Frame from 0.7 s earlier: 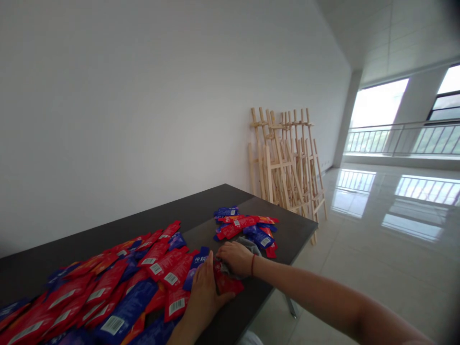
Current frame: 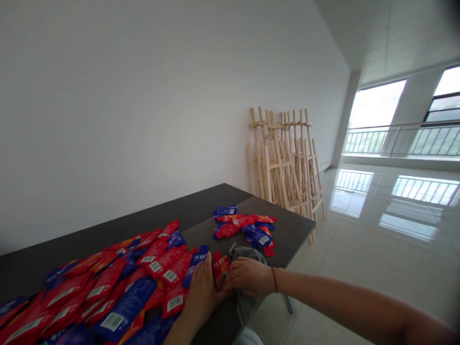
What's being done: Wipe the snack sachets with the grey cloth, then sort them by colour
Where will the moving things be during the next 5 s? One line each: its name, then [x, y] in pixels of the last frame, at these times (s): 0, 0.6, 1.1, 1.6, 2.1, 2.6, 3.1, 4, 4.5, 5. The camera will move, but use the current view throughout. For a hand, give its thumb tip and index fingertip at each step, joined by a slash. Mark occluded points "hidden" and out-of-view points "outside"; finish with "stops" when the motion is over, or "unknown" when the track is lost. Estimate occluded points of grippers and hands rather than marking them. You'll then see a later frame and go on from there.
grey cloth: [247, 278] [247, 254] [253, 269] [250, 265] [250, 271] [236, 257] [238, 270] [239, 259] [247, 271] [252, 269]
red snack sachet: [222, 270] [224, 278] [225, 273] [217, 253] [216, 267] [210, 269] [213, 267] [213, 268] [217, 269] hidden
left hand: [223, 289]/[211, 255] [224, 289]/[217, 257] [225, 292]/[227, 264] [222, 275]/[230, 263] [220, 280]/[220, 277] [215, 284]/[205, 254] [213, 288]/[205, 256] [215, 289]/[205, 255] [218, 287]/[209, 262] [226, 261]/[224, 250]
right hand: [237, 293]/[223, 293] [224, 268]/[219, 261] [248, 289]/[234, 290] [246, 269]/[234, 267] [244, 277]/[228, 272] [219, 268]/[211, 265] [227, 288]/[217, 288] [223, 285]/[216, 284] [237, 283]/[225, 279] [239, 282]/[234, 279]

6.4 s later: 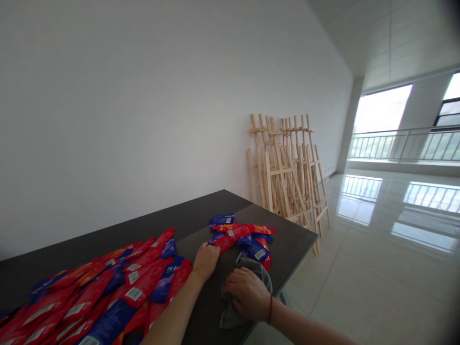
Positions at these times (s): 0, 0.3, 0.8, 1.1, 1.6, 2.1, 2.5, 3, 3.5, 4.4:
grey cloth: [246, 289] [247, 288] [246, 290] [240, 289] [234, 293] [227, 278] [225, 272] [232, 291] [233, 268] [229, 294]
red snack sachet: [224, 242] [228, 242] [220, 266] [213, 286] [206, 281] [201, 278] [203, 281] [206, 281] [204, 283] [207, 272]
left hand: [218, 251]/[220, 254] [229, 250]/[227, 242] [212, 267]/[218, 265] [200, 289]/[214, 281] [210, 303]/[202, 267] [208, 304]/[201, 267] [210, 305]/[200, 263] [211, 307]/[199, 263] [211, 303]/[201, 263] [198, 301]/[210, 277]
right hand: [234, 302]/[224, 298] [234, 302]/[224, 297] [235, 303]/[224, 298] [235, 292]/[218, 287] [224, 298]/[210, 294] [210, 295]/[206, 290] [211, 283]/[206, 282] [225, 307]/[212, 310] [217, 279]/[208, 275] [218, 288]/[204, 286]

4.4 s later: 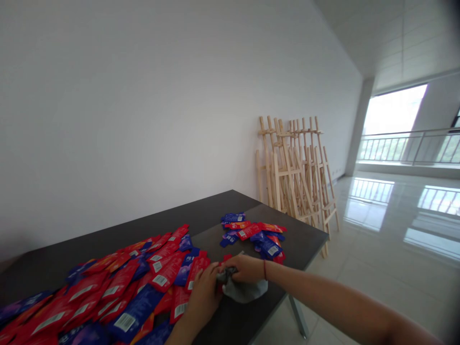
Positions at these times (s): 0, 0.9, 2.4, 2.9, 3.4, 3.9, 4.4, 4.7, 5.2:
grey cloth: [244, 286] [248, 255] [246, 272] [234, 265] [250, 278] [258, 264] [253, 275] stops
red snack sachet: [197, 271] [197, 271] [197, 271] [197, 271] [197, 271] [197, 271] [182, 254] [193, 257] [193, 257]
red snack sachet: [224, 264] [230, 274] [221, 277] [222, 283] [224, 283] hidden hidden hidden hidden
left hand: [216, 290]/[225, 270] [228, 295]/[235, 295] [224, 284]/[211, 256] [225, 292]/[210, 256] [224, 298]/[213, 264] [237, 295]/[235, 271] [202, 282]/[202, 278] [233, 247]/[230, 240] [222, 254]/[224, 250]
right hand: [234, 280]/[220, 277] [228, 268]/[224, 264] [234, 277]/[223, 272] [218, 280]/[216, 277] [248, 290]/[235, 302] [238, 279]/[236, 273] [237, 284]/[236, 279] stops

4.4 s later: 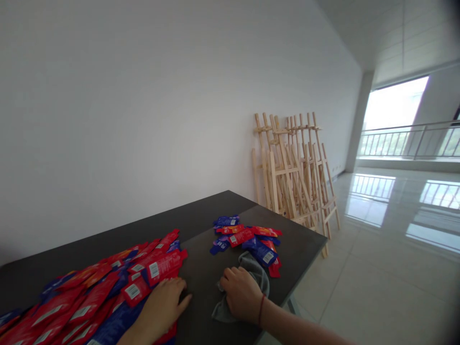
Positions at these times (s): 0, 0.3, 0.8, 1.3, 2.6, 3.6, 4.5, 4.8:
grey cloth: [244, 286] [246, 286] [245, 286] [242, 286] [233, 273] [246, 285] [242, 287] [252, 302]
red snack sachet: [165, 265] [178, 269] stops
blue snack sachet: [219, 244] [224, 245] [219, 255] [215, 277] [205, 276] [216, 288] [214, 285] [220, 289]
left hand: [188, 295]/[190, 290] [225, 254]/[222, 246] [213, 262]/[215, 257] [200, 274]/[214, 269] [209, 301]/[216, 291] [202, 301]/[207, 269] [200, 302]/[206, 269] [208, 297]/[210, 272]
right hand: [227, 296]/[226, 291] [228, 297]/[225, 291] [229, 296]/[223, 291] [243, 277]/[232, 267] [218, 287]/[211, 285] [234, 292]/[218, 292] [224, 301]/[214, 305] [245, 297]/[229, 286]

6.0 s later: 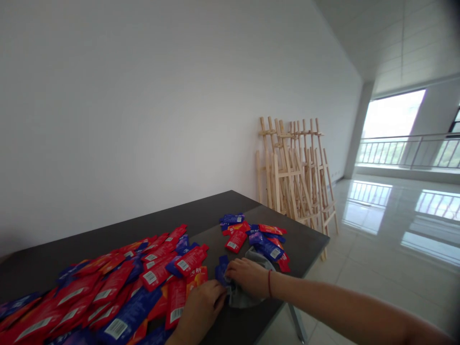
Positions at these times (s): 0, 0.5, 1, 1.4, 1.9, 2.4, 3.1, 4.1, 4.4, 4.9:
grey cloth: [250, 280] [242, 262] [242, 261] [240, 264] [252, 276] [260, 266] [240, 279] [249, 266] [248, 269] [238, 271]
blue snack sachet: [223, 270] [217, 269] [216, 271] [217, 280] [222, 279] [215, 265] [174, 271] [186, 282] [186, 282] hidden
red snack sachet: [236, 241] [236, 241] [236, 241] [236, 241] [236, 241] [236, 241] [207, 278] [226, 263] [226, 265] [218, 282]
left hand: [222, 294]/[228, 296] [226, 298]/[233, 296] [224, 296]/[226, 300] [220, 296]/[213, 266] [222, 298]/[213, 265] [232, 290]/[230, 267] [191, 290]/[193, 271] [222, 273]/[228, 273] [213, 281]/[218, 266] [197, 279]/[207, 265]
right hand: [238, 280]/[227, 276] [220, 284]/[217, 281] [219, 276]/[218, 274] [221, 283]/[213, 281] [239, 284]/[229, 283] [233, 281]/[231, 273] [228, 293]/[210, 292] [245, 264]/[236, 258] [241, 270]/[231, 257] [235, 269]/[224, 259]

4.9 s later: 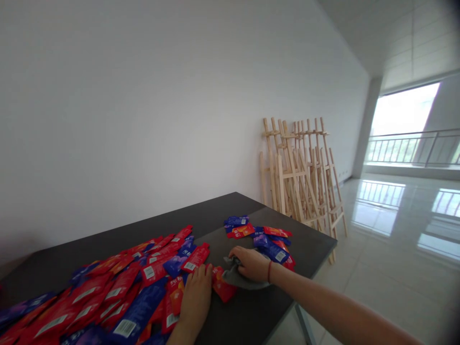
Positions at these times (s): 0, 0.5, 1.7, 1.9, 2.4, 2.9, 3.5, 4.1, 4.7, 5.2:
grey cloth: [243, 274] [252, 271] [240, 266] [244, 281] [237, 265] [239, 264] [251, 277] [260, 270] [259, 275] [259, 275]
red snack sachet: [223, 285] [221, 282] [216, 280] [218, 283] [221, 286] [225, 288] [222, 285] [209, 270] hidden hidden
left hand: [202, 282]/[212, 267] [222, 293]/[215, 265] [224, 298]/[212, 261] [222, 300]/[214, 263] [221, 300]/[212, 260] [221, 301]/[213, 261] [220, 300]/[214, 262] [227, 290]/[230, 272] [227, 249]/[231, 244] [245, 244]/[242, 238]
right hand: [240, 272]/[229, 262] [233, 287]/[224, 279] [228, 290]/[219, 291] [233, 288]/[225, 299] [224, 292]/[216, 291] [227, 277]/[216, 277] [240, 305]/[225, 305] [241, 278]/[240, 273] [241, 286]/[239, 282] [242, 286]/[239, 282]

